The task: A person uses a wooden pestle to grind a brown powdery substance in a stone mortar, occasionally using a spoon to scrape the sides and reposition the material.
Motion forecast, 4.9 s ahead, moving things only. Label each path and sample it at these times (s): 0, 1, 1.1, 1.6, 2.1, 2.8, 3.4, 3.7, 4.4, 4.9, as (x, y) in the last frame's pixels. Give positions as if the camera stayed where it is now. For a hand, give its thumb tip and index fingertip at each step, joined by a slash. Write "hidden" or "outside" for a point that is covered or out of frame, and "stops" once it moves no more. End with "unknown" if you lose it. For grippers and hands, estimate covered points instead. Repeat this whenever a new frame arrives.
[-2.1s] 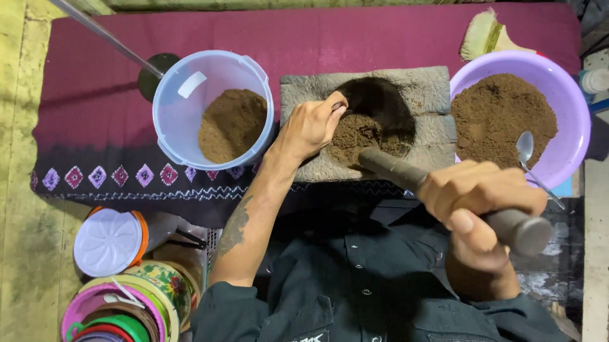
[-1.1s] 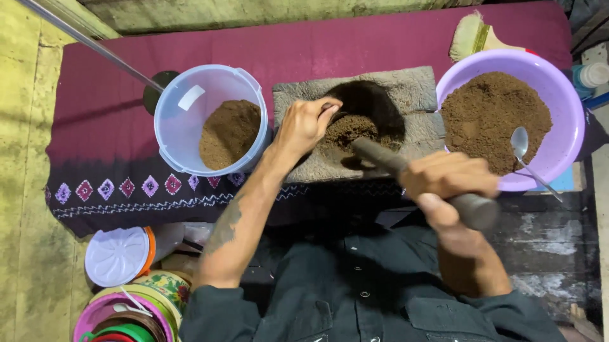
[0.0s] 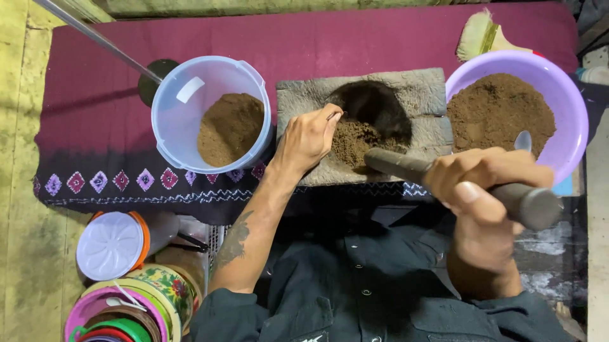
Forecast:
dark wooden pestle: (452, 182) (420, 185) (444, 194) (495, 194) (409, 159) (419, 187) (414, 202) (374, 176) (462, 192) (464, 187)
small dark scraping spoon: (335, 116) (343, 113) (344, 109) (385, 107) (333, 106) (341, 108) (337, 106) (335, 108) (387, 100) (329, 114)
left hand: (337, 118)/(338, 115) (341, 112)/(347, 112) (347, 110)/(352, 103) (387, 115)/(376, 127) (334, 105)/(341, 106) (340, 109)/(343, 109) (341, 109)/(344, 104) (337, 109)/(341, 105) (385, 111)/(374, 119) (330, 115)/(334, 110)
right hand: (477, 194)/(472, 208) (412, 191)/(429, 215) (450, 211)/(466, 226) (503, 208)/(517, 223) (402, 155)/(418, 178) (407, 194)/(433, 216) (408, 225)/(435, 237) (365, 185)/(379, 200) (465, 215)/(478, 228) (468, 201)/(494, 220)

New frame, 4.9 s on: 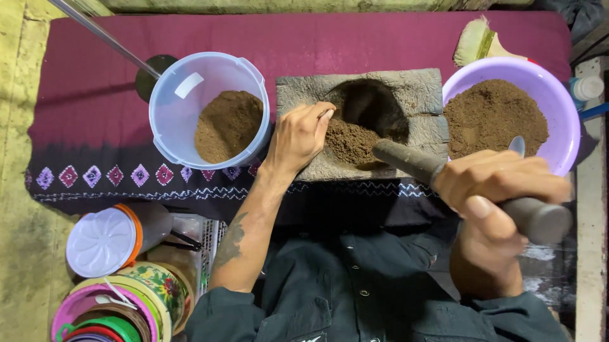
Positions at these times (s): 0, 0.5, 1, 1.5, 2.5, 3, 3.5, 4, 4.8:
dark wooden pestle: (461, 184) (425, 171) (388, 173) (368, 174) (419, 167) (434, 180) (459, 181) (405, 159) (412, 187)
small dark scraping spoon: (327, 113) (327, 112) (327, 112) (325, 114) (323, 111) (322, 100) (364, 121) (327, 110) (328, 108)
left hand: (328, 114)/(332, 109) (331, 114)/(332, 110) (331, 114)/(331, 110) (324, 115)/(331, 114) (326, 114)/(329, 111) (331, 106)/(331, 107) (366, 121)/(362, 123) (328, 115)/(328, 115) (330, 112)/(328, 112)
right hand: (464, 198)/(489, 218) (446, 183)/(457, 187) (385, 176)/(404, 190) (352, 180)/(368, 197) (402, 166)/(421, 190) (425, 191)/(435, 211) (456, 186)/(465, 205) (400, 156)/(412, 178) (400, 196)/(426, 213)

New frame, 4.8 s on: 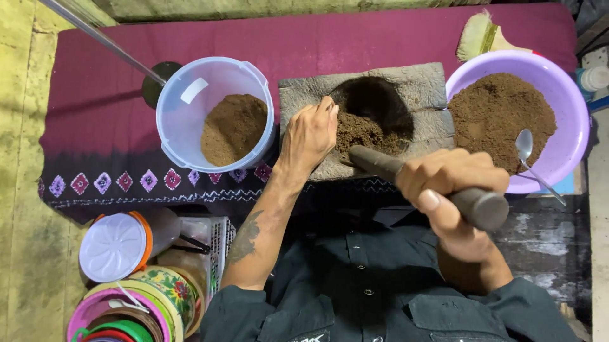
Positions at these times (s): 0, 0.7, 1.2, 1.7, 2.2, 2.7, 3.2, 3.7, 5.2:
dark wooden pestle: (422, 181) (465, 188) (480, 175) (421, 157) (395, 166) (372, 170) (456, 178) (473, 181) (424, 177)
small dark scraping spoon: (333, 106) (366, 77) (349, 110) (335, 107) (332, 104) (334, 108) (342, 95) (362, 117) (335, 108)
left hand: (335, 110)/(333, 111) (363, 89)/(359, 101) (353, 109)/(348, 115) (337, 110)/(335, 116) (332, 107)/(334, 112) (337, 110)/(334, 116) (341, 98)/(343, 119) (359, 120)/(363, 119) (335, 109)/(339, 103)
right hand: (410, 190)/(436, 207) (462, 206)/(476, 221) (474, 187)/(501, 203) (420, 149)/(434, 170) (388, 167)/(402, 188) (354, 181)/(370, 199) (457, 192)/(469, 208) (474, 191)/(488, 208) (405, 188)/(427, 204)

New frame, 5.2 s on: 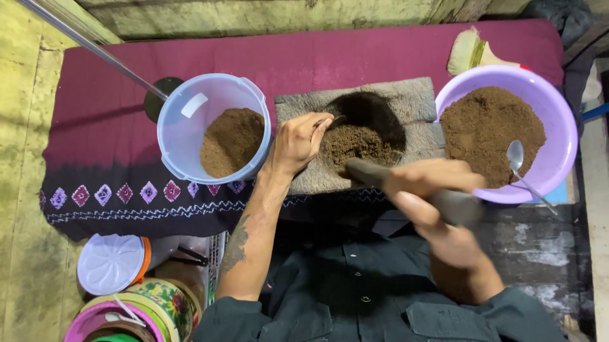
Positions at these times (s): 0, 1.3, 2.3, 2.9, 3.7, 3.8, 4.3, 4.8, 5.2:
dark wooden pestle: (408, 187) (454, 187) (367, 179) (347, 175) (447, 201) (454, 198) (416, 164) (417, 180) (377, 177)
small dark scraping spoon: (329, 122) (387, 116) (321, 119) (324, 113) (334, 102) (355, 101) (332, 121) stops
left hand: (328, 123)/(332, 117) (374, 127)/(381, 135) (324, 121)/(326, 124) (324, 117)/(328, 119) (340, 108)/(332, 125) (358, 108)/(351, 123) (331, 125)/(336, 118) (328, 122)/(332, 121) (328, 123)/(331, 121)
right hand: (390, 197)/(413, 213) (462, 197)/(477, 211) (358, 177)/(376, 195) (334, 180)/(361, 201) (438, 215)/(459, 232) (445, 211)/(467, 229) (401, 161)/(432, 181) (400, 180)/(417, 202) (362, 176)/(382, 198)

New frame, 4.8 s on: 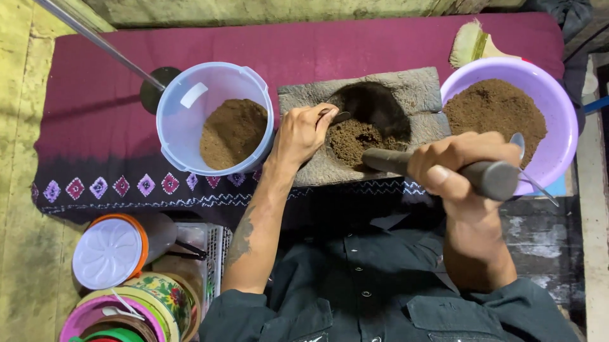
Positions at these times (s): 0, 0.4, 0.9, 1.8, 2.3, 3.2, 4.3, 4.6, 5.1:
dark wooden pestle: (433, 169) (390, 166) (384, 163) (377, 145) (394, 163) (469, 158) (398, 169) (386, 177) (391, 186)
right hand: (417, 169)/(431, 191) (376, 165)/(395, 188) (374, 164)/(395, 183) (372, 148)/(386, 164) (377, 168)/(399, 187) (463, 157)/(484, 176) (384, 172)/(410, 193) (374, 189)/(398, 202) (377, 199)/(402, 220)

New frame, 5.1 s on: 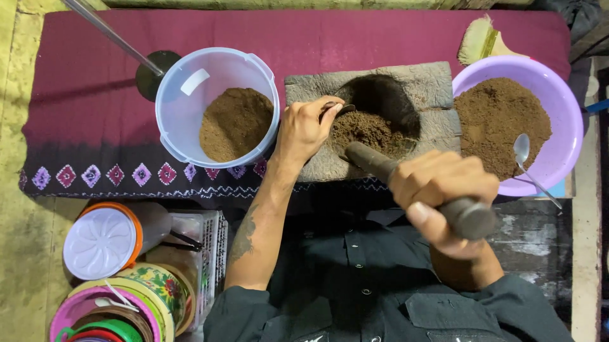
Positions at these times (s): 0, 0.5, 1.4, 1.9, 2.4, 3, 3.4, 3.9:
dark wooden pestle: (412, 184) (417, 169) (422, 153) (494, 177) (505, 175) (419, 157) (400, 167) (429, 185)
small dark scraping spoon: (342, 108) (341, 108) (343, 105) (357, 84) (361, 118) (340, 110) stops
left hand: (338, 106)/(342, 101) (339, 108)/(344, 102) (339, 109)/(342, 105) (364, 90)/(356, 99) (363, 120)/(370, 118) (344, 109)/(347, 104) stops
right hand: (398, 198)/(421, 220) (400, 178)/(422, 198) (408, 155)/(422, 177) (495, 195)/(501, 211) (511, 191)/(516, 208) (418, 162)/(424, 181) (389, 182)/(406, 201) (426, 201)/(441, 216)

